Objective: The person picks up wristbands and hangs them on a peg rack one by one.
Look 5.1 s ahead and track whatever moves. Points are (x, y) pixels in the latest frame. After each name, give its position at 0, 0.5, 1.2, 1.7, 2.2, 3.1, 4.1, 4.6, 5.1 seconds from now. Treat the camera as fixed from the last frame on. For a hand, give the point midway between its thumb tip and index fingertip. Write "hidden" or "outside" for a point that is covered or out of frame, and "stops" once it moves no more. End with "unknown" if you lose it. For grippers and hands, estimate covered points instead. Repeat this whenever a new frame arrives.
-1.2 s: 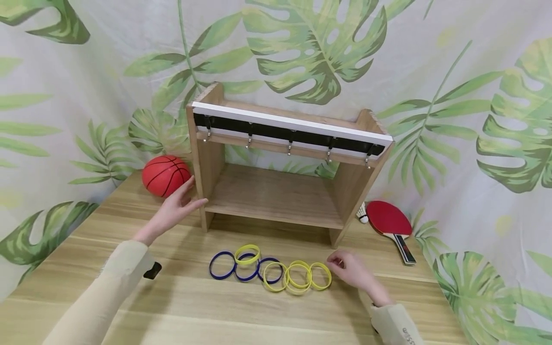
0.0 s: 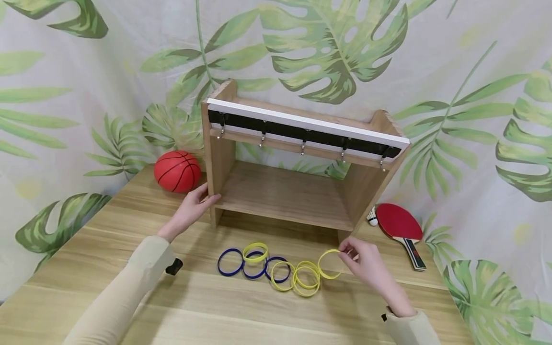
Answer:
yellow silicone wristband: (331, 265) (294, 223) (223, 153) stops
yellow silicone wristband: (307, 275) (307, 275) (307, 275) (307, 275) (307, 275) (306, 275) (283, 223) (262, 158) (262, 158)
right hand: (328, 252) (292, 213) (221, 138) (215, 137) (221, 147) (296, 264) (276, 210) (258, 146) (257, 145)

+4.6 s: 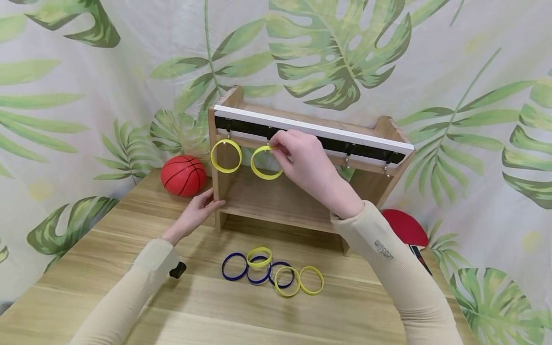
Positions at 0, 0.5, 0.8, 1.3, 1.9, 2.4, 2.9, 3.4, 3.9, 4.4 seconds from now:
yellow silicone wristband: (287, 282) (287, 282) (287, 282) (287, 282) (286, 282) (289, 257) (303, 176) (305, 170) stops
right hand: (263, 152) (263, 151) (267, 161) (283, 243) (280, 266) (283, 243) (300, 166) (302, 160) (304, 227) (309, 268)

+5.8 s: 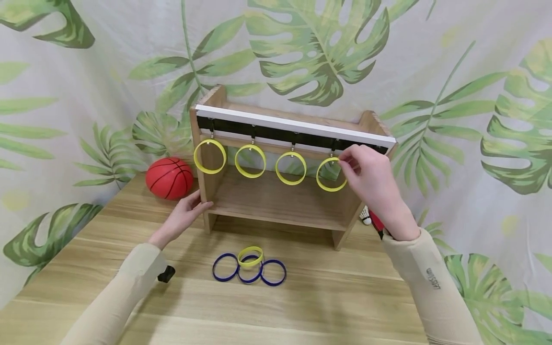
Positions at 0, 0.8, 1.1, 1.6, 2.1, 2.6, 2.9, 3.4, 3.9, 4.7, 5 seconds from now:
blue silicone wristband: (273, 272) (273, 272) (273, 272) (274, 271) (290, 256) (349, 198) (365, 178) stops
right hand: (331, 162) (294, 234) (277, 262) (274, 263) (287, 243) (350, 185) (366, 166) (367, 175) (275, 243) (252, 255) (249, 248)

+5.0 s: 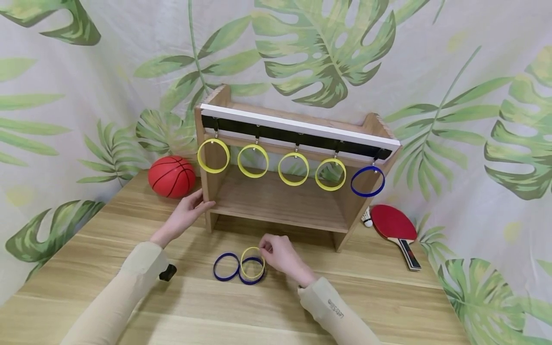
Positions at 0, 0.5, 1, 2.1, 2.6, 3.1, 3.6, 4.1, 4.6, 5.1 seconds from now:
yellow silicone wristband: (253, 263) (233, 226) (215, 160) (213, 155) stops
blue silicone wristband: (251, 271) (251, 271) (251, 271) (251, 271) (251, 271) (250, 271) (251, 273) (249, 226) (251, 161) (254, 160)
right hand: (250, 248) (229, 211) (209, 145) (207, 139) (223, 195) (249, 257) (248, 254) (244, 214) (248, 149) (250, 147)

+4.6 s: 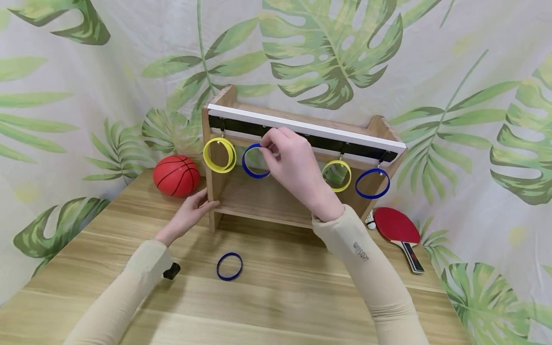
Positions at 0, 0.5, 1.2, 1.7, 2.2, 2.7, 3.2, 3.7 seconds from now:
blue silicone wristband: (229, 266) (229, 266) (229, 266) (229, 266) (229, 267) (253, 239) (292, 177) (300, 168)
right hand: (254, 150) (256, 148) (242, 218) (233, 255) (232, 255) (248, 226) (286, 165) (293, 157)

